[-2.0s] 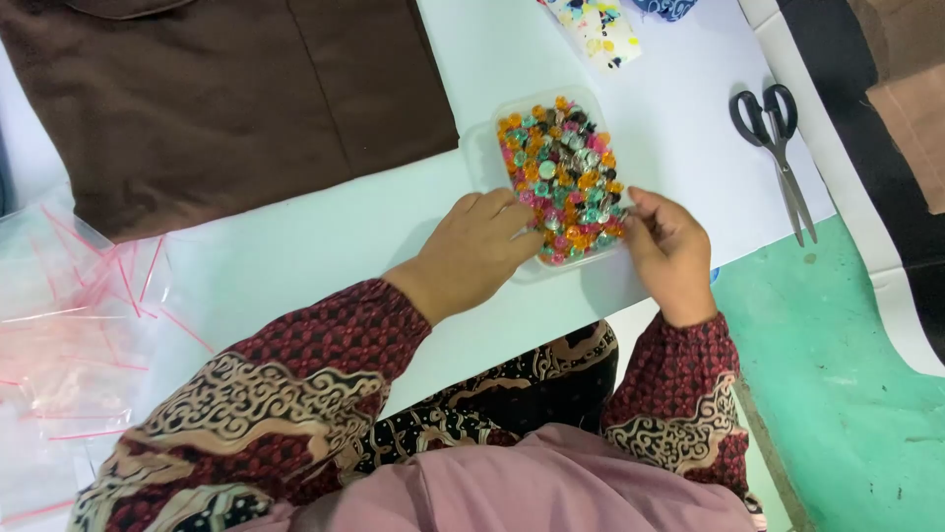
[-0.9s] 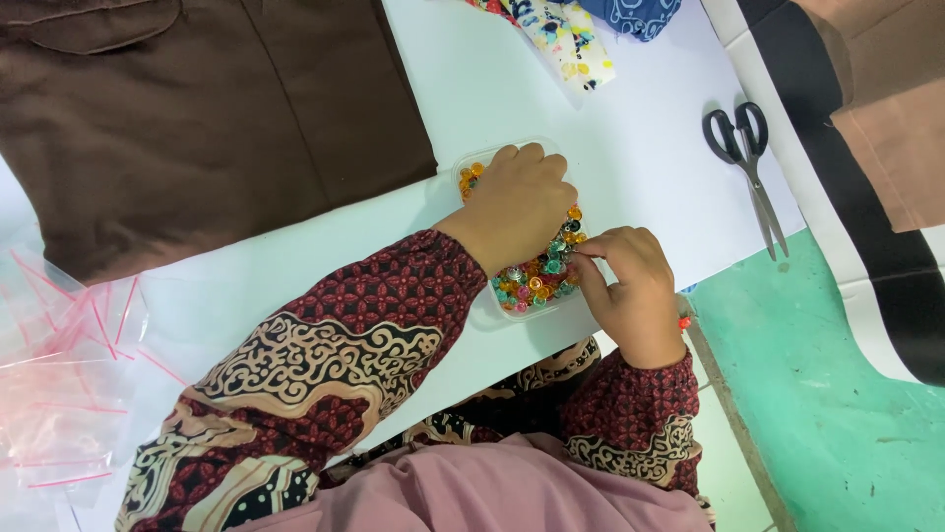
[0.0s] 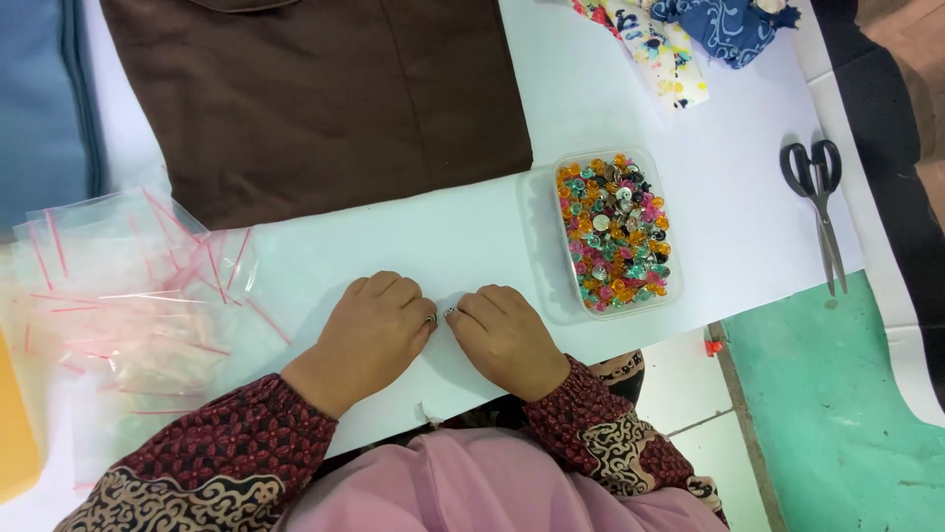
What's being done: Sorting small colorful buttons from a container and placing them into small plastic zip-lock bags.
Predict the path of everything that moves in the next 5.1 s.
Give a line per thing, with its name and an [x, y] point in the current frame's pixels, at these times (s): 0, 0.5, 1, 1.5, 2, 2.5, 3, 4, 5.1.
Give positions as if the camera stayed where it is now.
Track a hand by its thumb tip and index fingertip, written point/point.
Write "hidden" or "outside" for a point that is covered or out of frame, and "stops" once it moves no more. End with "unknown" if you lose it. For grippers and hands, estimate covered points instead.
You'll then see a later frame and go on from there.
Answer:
round silver button: hidden hidden hidden hidden [419, 274] [422, 301] hidden hidden hidden
round silver button: hidden hidden hidden hidden [478, 300] [431, 296] hidden hidden [425, 298]
left hand: [427, 327]/[424, 313] [488, 317]/[485, 304] [612, 213]/[597, 216] [603, 214]/[593, 215] [429, 274]/[427, 275] [415, 292]/[410, 290] [472, 279]/[474, 269] [610, 216]/[607, 215] [393, 288]/[386, 293]
right hand: [450, 313]/[457, 321] [581, 271]/[574, 266] [632, 226]/[640, 210] [640, 218]/[637, 211] [482, 300]/[475, 295] [438, 284]/[428, 282] [491, 290]/[483, 278] [647, 219]/[646, 212] [437, 283]/[440, 288]

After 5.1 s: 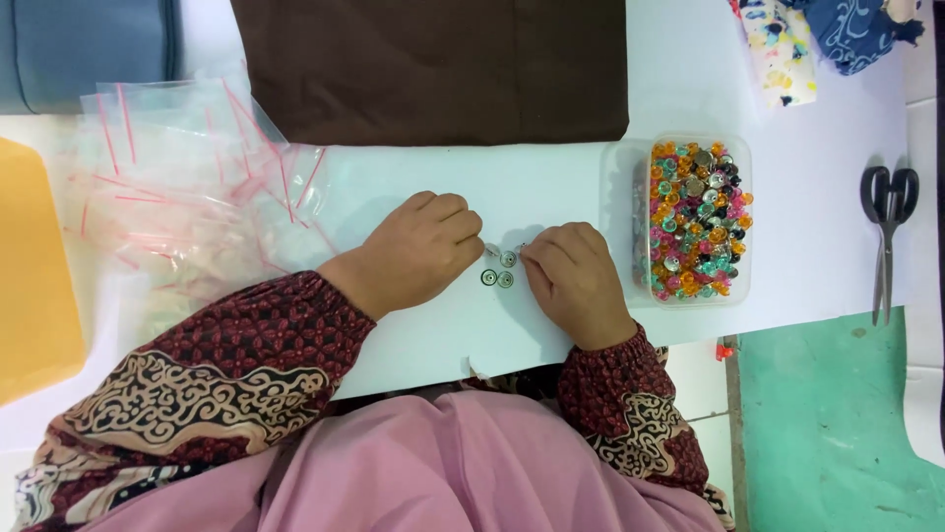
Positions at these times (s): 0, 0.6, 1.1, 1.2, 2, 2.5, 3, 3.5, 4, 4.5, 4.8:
round silver button: hidden hidden hidden hidden hidden [611, 244] [476, 250] [479, 248] hidden hidden hidden
round silver button: hidden hidden hidden hidden hidden [624, 269] [511, 242] [497, 239] hidden hidden hidden
left hand: [473, 242]/[466, 246] [477, 263]/[478, 252] [596, 280]/[595, 264] [645, 257]/[643, 241] [709, 178]/[701, 185] [620, 237]/[604, 242] [464, 251]/[465, 248] [469, 249]/[468, 242] [649, 210]/[653, 199] [687, 178]/[683, 176] [688, 183]/[690, 178]
right hand: [522, 245]/[525, 251] [516, 259]/[518, 265] [650, 261]/[654, 263] [735, 234]/[733, 230] [726, 203]/[734, 193] [637, 262]/[653, 262] [513, 240]/[512, 232] [503, 241]/[503, 228] [752, 196]/[755, 181] [731, 196]/[735, 175] [728, 195]/[731, 178]

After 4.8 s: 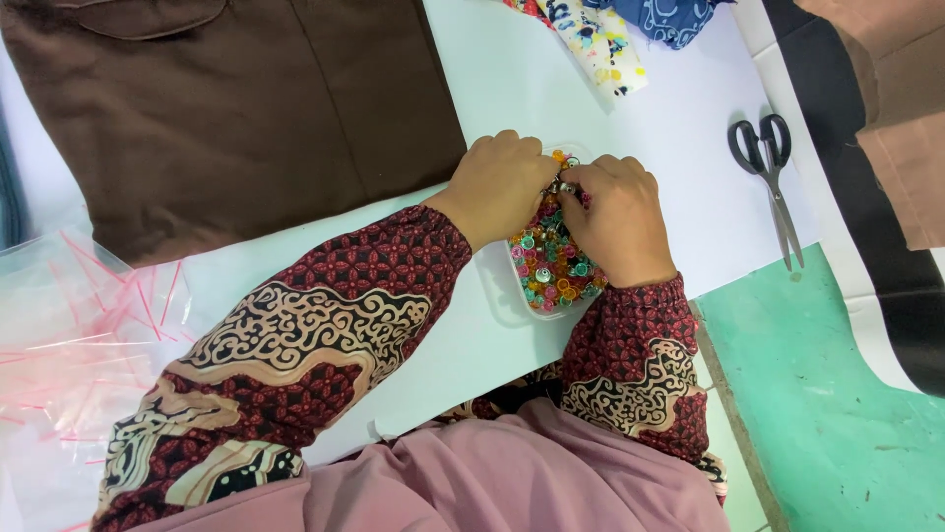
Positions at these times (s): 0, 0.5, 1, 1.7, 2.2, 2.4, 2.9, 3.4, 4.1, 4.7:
round silver button: [391, 312] [391, 312] [391, 312] [391, 312] [391, 312] [391, 312] [391, 312] [391, 312] [367, 311] [345, 319]
round silver button: hidden hidden [304, 294] [336, 314] [333, 320] [331, 320] [326, 321] [326, 317] [326, 311] [332, 310]
round silver button: hidden [574, 203] [389, 281] [356, 286] stops
left hand: [536, 192]/[536, 187] [547, 207]/[542, 212] [306, 295]/[317, 293] [318, 325]/[324, 320] [326, 334]/[324, 335] [324, 332]/[320, 329] [319, 326]/[319, 319] [330, 320]/[325, 318] [322, 329]/[315, 306] [326, 342]/[326, 308]
right hand: [569, 196]/[566, 179] [569, 204]/[566, 194] [377, 280]/[369, 275] [346, 295]/[339, 287] [356, 284]/[342, 276] [346, 320]/[332, 312] [352, 313]/[345, 315] [367, 283]/[355, 283] [376, 315]/[368, 303] [386, 326]/[375, 306]

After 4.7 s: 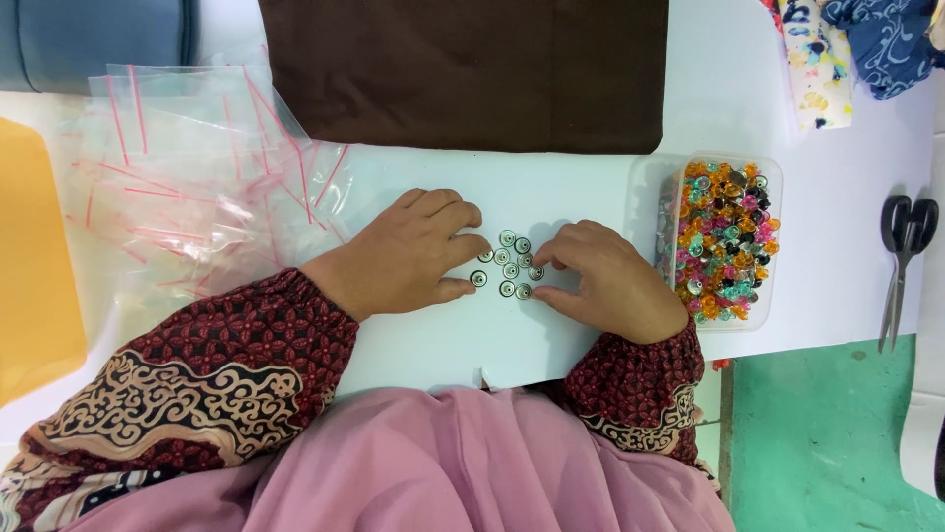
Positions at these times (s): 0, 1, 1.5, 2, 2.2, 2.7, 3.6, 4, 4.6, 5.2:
small zip-lock bag: hidden hidden hidden hidden hidden hidden [306, 199] [366, 180] [422, 115] [448, 152]
left hand: [472, 285]/[478, 249] [485, 282]/[479, 270] [487, 284]/[481, 274] [482, 272]/[489, 261] [479, 263]/[482, 254] [470, 270]/[478, 270] [324, 281]/[326, 206] [379, 191]/[354, 148] [413, 144]/[396, 135] [433, 153]/[437, 159]
right hand: [538, 289]/[535, 266] [533, 288]/[529, 273] [529, 290]/[526, 271] [537, 273]/[530, 261] [536, 264]/[527, 252] [499, 248]/[499, 237] [384, 230]/[386, 217] [428, 165]/[423, 160] [430, 177]/[430, 166] [478, 153]/[463, 148]

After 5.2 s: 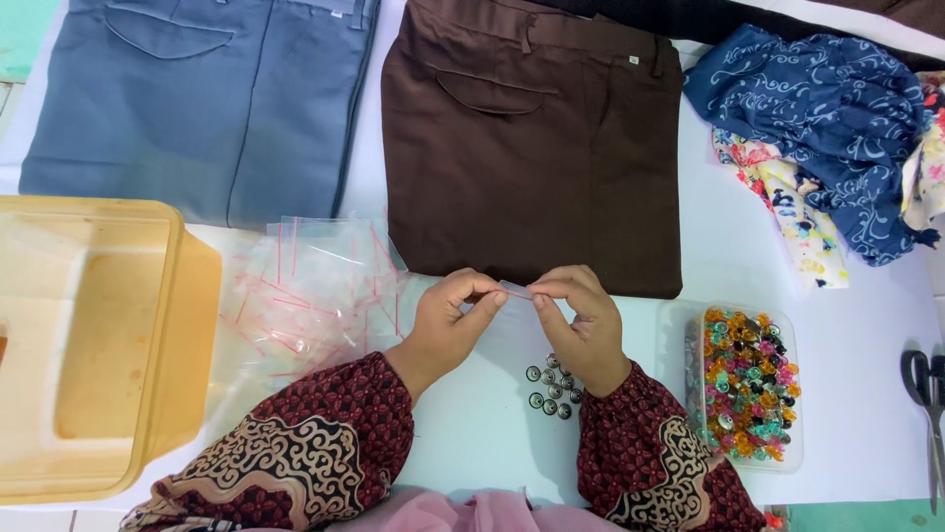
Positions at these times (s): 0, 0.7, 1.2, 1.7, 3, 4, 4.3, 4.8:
small zip-lock bag: [515, 293] [511, 277] [493, 288] [494, 288] [524, 272] [512, 316] [511, 316] [512, 335]
left hand: [503, 292]/[506, 296] [516, 308]/[506, 306] [510, 301]/[509, 309] [502, 304]/[502, 315] [481, 270]/[487, 282] [523, 334]/[529, 288] [527, 335]/[524, 291] [538, 363]/[535, 308]
right hand: [539, 295]/[528, 291] [538, 300]/[539, 299] [518, 314]/[520, 309] [526, 313]/[519, 317] [565, 300]/[554, 293] [530, 321]/[523, 319] [549, 316]/[538, 308] [559, 360]/[557, 357]

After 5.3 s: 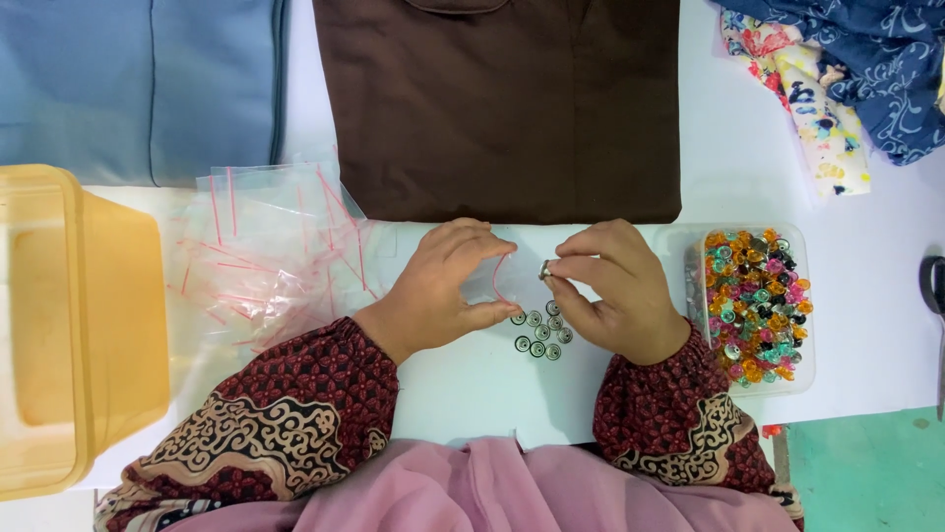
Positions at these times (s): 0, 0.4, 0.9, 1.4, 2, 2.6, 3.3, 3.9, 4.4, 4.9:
small zip-lock bag: [490, 279] [480, 268] [449, 251] [483, 270] [453, 226] [474, 256] [468, 234] [474, 251] [498, 294] [458, 240]
round silver button: [554, 307] [554, 307] [552, 306] [561, 264] hidden hidden hidden hidden hidden hidden
round silver button: [518, 318] [518, 318] [518, 318] [518, 318] [518, 318] [526, 285] hidden hidden hidden hidden
round silver button: [545, 270] [504, 277] [453, 285] hidden hidden hidden hidden hidden hidden hidden
left hand: [516, 303]/[513, 245] [517, 295]/[503, 238] [443, 233]/[473, 199] [517, 300]/[513, 237] [471, 244]/[467, 193] [505, 290]/[497, 220] [488, 261]/[481, 197] [498, 284]/[495, 219] [522, 331]/[527, 264] [461, 233]/[479, 197]
right hand: [542, 277]/[545, 269] [556, 263]/[554, 258] [557, 309]/[564, 319] [561, 266]/[556, 271] [525, 299]/[531, 297] [531, 291]/[528, 297] [535, 307]/[533, 299] [536, 296]/[536, 300] [544, 284]/[540, 283] [554, 330]/[560, 327]

